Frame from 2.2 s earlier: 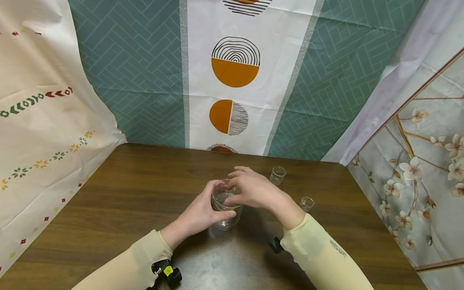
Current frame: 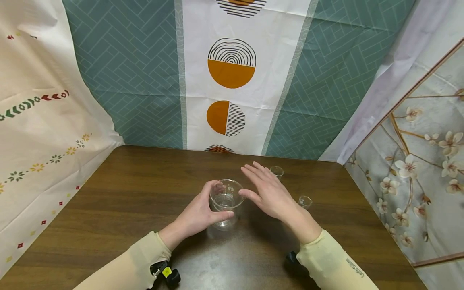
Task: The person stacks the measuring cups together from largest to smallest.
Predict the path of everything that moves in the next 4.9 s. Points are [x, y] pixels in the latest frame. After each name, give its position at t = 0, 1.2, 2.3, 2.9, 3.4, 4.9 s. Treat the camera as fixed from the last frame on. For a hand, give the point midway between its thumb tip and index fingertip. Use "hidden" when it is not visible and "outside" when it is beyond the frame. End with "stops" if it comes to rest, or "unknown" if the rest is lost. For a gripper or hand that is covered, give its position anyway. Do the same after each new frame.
right hand: [239, 181] [252, 175] [267, 170] [270, 169] [273, 169] [272, 173]

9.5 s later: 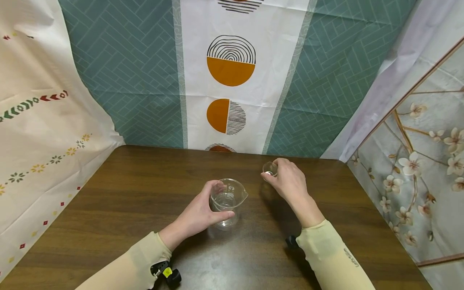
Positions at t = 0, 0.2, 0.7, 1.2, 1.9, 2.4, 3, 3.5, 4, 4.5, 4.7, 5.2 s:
small clear glass beaker: [269, 172] [269, 171] [267, 171] [263, 171] [259, 172] [255, 171] [247, 173] [240, 178] [237, 181] [234, 184] [234, 185] [232, 187]
right hand: [267, 172] [265, 172] [263, 170] [260, 172] [256, 173] [251, 172] [243, 172] [237, 178] [232, 183] [230, 186] [229, 186] [227, 189]

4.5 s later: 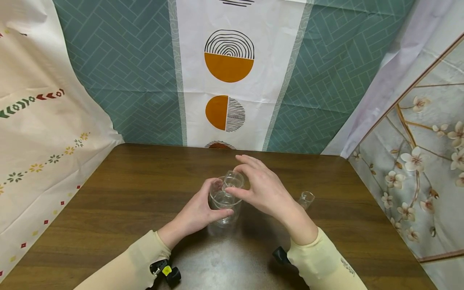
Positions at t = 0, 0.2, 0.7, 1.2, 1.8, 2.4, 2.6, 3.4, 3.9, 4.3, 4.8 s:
small clear glass beaker: [233, 182] [233, 183] [231, 185] [230, 186] [228, 188] [227, 190] [227, 190] [227, 192] stops
right hand: [229, 184] [228, 184] [226, 187] [225, 188] [223, 190] [222, 192] [222, 192] [222, 194] stops

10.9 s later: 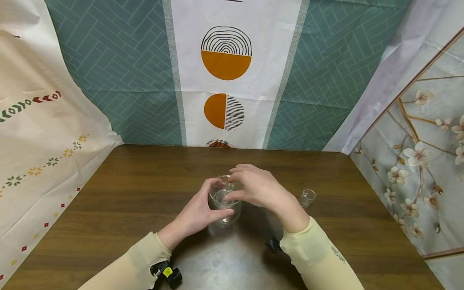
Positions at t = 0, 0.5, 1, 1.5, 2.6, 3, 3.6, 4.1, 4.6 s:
right hand: [224, 192] [226, 190] [227, 184] [234, 181] unknown

